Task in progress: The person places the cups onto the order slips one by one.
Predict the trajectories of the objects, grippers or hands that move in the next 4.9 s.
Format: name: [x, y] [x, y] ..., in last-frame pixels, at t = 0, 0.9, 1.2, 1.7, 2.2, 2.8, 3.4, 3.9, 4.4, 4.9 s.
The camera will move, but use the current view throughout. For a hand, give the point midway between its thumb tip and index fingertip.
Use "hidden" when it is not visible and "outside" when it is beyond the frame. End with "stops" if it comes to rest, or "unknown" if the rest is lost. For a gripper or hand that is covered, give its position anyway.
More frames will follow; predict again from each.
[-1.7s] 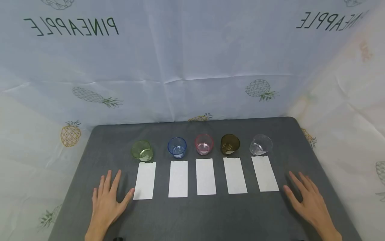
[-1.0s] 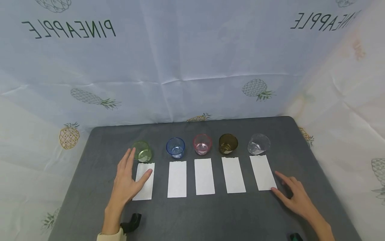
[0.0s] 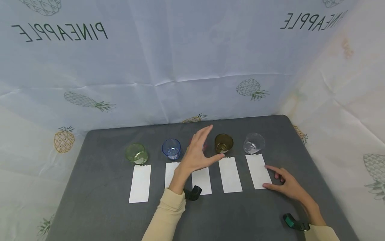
clear plastic cup: [254, 143] [254, 143] [254, 143] [254, 143] [256, 142] [261, 146] [266, 158] [266, 168] stops
left hand: [218, 141] [251, 137] [255, 138] [257, 140] [257, 142] [263, 147] [269, 159] [270, 169] stops

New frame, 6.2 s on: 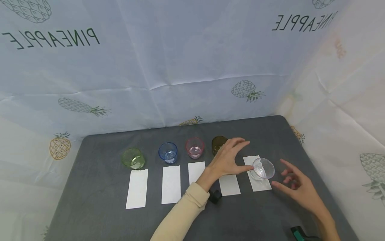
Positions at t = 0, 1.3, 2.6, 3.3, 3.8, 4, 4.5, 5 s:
amber brown cup: [220, 144] [220, 144] [221, 144] [222, 142] [223, 145] [224, 146] [226, 151] [227, 158]
left hand: [253, 156] [225, 145] [223, 144] [225, 143] [225, 146] [226, 147] [228, 152] [230, 160]
right hand: [279, 175] [232, 181] [232, 185] stops

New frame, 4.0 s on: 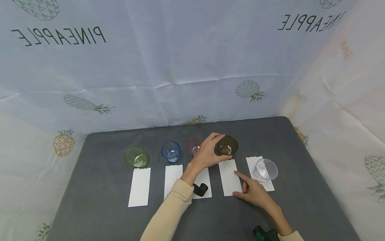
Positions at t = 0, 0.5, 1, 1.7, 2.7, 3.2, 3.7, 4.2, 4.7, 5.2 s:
amber brown cup: [227, 146] [229, 151] [230, 159] [233, 168] [233, 172] stops
left hand: [229, 147] [231, 153] [233, 160] [235, 170] [235, 174] [236, 174] [237, 174] [235, 174] [231, 171] [218, 158]
right hand: [234, 185] [234, 185] [234, 185] [235, 189] [235, 189] [235, 189] [235, 188] [236, 188] [241, 178] [232, 175]

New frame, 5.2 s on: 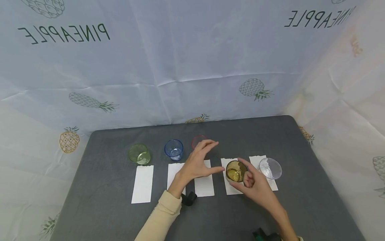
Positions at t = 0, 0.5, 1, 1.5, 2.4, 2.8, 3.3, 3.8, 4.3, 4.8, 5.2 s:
pink cup: [200, 143] [200, 143] [200, 143] [200, 143] [201, 145] [201, 145] [201, 144] [201, 148] [202, 154] [202, 162] [202, 169]
left hand: [222, 157] [207, 148] [203, 145] [202, 146] [203, 145] [203, 145] [204, 145] [205, 149] [205, 155] [205, 164] [206, 172]
right hand: [235, 174] [218, 177] [209, 183] [206, 187] stops

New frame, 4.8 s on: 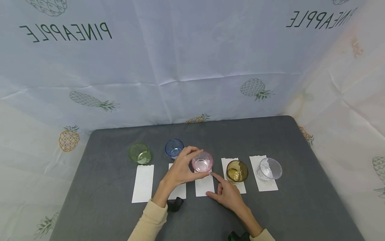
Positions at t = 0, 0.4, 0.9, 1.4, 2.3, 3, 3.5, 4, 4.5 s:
pink cup: [203, 162] [203, 169] stops
left hand: [206, 164] [207, 171] [207, 175] [208, 174] [208, 174] [201, 162] [186, 150] [180, 148] [176, 147]
right hand: [208, 186] [210, 186] [210, 187] [210, 187] [210, 186] [208, 174] [194, 174] [181, 180] [176, 187]

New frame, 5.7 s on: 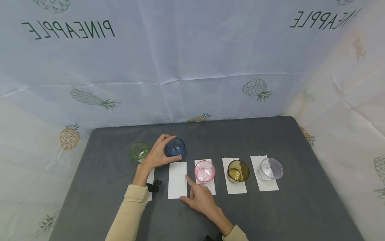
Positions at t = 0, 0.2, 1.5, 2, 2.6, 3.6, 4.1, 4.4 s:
blue cup: [175, 148] [175, 148] [172, 152] [171, 156] [172, 165] [174, 176] stops
left hand: [177, 148] [177, 148] [174, 153] [173, 157] [175, 167] [176, 178] stops

